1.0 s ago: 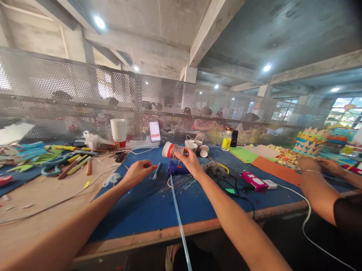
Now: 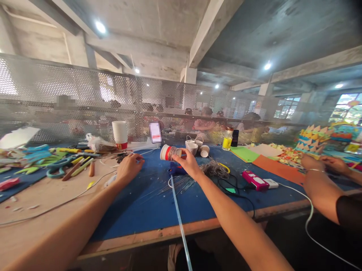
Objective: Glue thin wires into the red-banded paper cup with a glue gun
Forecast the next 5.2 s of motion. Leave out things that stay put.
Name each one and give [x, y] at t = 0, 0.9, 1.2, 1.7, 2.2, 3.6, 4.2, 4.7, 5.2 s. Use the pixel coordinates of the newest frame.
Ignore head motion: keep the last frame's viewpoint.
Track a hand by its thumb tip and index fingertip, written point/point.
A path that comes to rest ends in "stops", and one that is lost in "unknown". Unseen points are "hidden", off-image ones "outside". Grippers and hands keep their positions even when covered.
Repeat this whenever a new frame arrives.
red-banded paper cup wrapped in twine: [171, 154] [163, 160] [162, 161] [156, 154] [151, 152] [139, 155] [149, 153] [154, 153] [154, 152]
blue glue gun with long glue stick: [176, 169] [176, 169] [176, 169] [176, 169] [172, 170] [161, 164] [176, 150] [168, 156] [168, 156]
left hand: [144, 161]/[143, 159] [156, 161]/[157, 163] [156, 161]/[158, 164] [152, 157]/[154, 157] [148, 155]/[148, 154] [138, 154]/[135, 154] [147, 156]/[146, 155] [152, 157]/[152, 156] [152, 157]/[152, 156]
right hand: [174, 156]/[177, 150] [176, 155]/[172, 151] [174, 159]/[173, 157] [165, 166]/[163, 171] [180, 166]/[178, 167] [173, 172]/[170, 170] [174, 156]/[172, 156] [166, 163]/[167, 161] [166, 162]/[171, 161]

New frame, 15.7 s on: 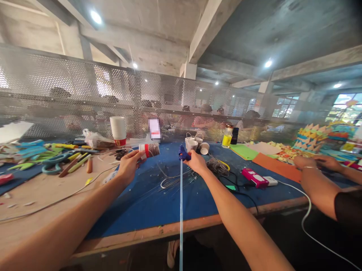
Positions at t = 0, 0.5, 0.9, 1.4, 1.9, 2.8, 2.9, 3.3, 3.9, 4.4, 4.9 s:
red-banded paper cup wrapped in twine: [149, 150] [154, 150] [159, 150] [162, 152] [166, 160] [168, 162] stops
blue glue gun with long glue stick: [184, 154] [180, 163] stops
left hand: [146, 151]/[145, 152] [150, 153]/[150, 153] [155, 154]/[156, 153] [158, 156]/[160, 156] [163, 162]/[165, 161] [165, 163]/[167, 164] stops
right hand: [184, 161]/[188, 155] [184, 169]/[185, 162] [175, 160]/[172, 157] [161, 168]/[162, 168] [169, 157]/[170, 158] [173, 154]/[174, 156] stops

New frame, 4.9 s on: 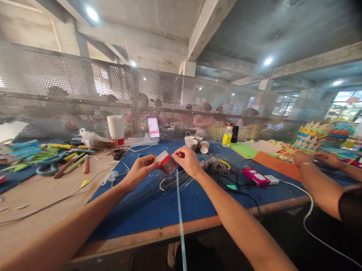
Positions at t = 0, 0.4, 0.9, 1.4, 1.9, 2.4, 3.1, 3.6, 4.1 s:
red-banded paper cup wrapped in twine: [166, 163] [166, 164] [166, 164] [160, 154] [160, 157] [160, 155] [152, 150] stops
left hand: [162, 163]/[163, 165] [162, 164]/[163, 166] [161, 162]/[162, 166] [155, 157]/[155, 159] [154, 155]/[156, 157] [154, 156]/[155, 157] [149, 152]/[148, 152] stops
right hand: [174, 155]/[175, 157] [173, 155]/[174, 158] [173, 155]/[174, 158] [169, 156]/[171, 149] [166, 167]/[169, 150] [174, 157]/[173, 156] [163, 166]/[164, 166] [184, 165]/[182, 161] [184, 165]/[185, 162]

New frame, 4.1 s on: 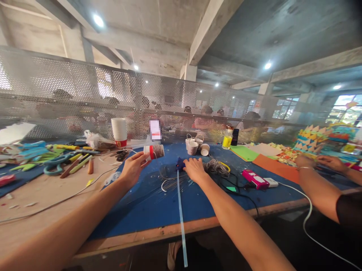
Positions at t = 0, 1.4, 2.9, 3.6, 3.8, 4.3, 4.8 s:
blue glue gun with long glue stick: [180, 164] [170, 153] [170, 155] stops
right hand: [185, 167]/[185, 164] [169, 161]/[170, 160] [167, 162]/[171, 161] stops

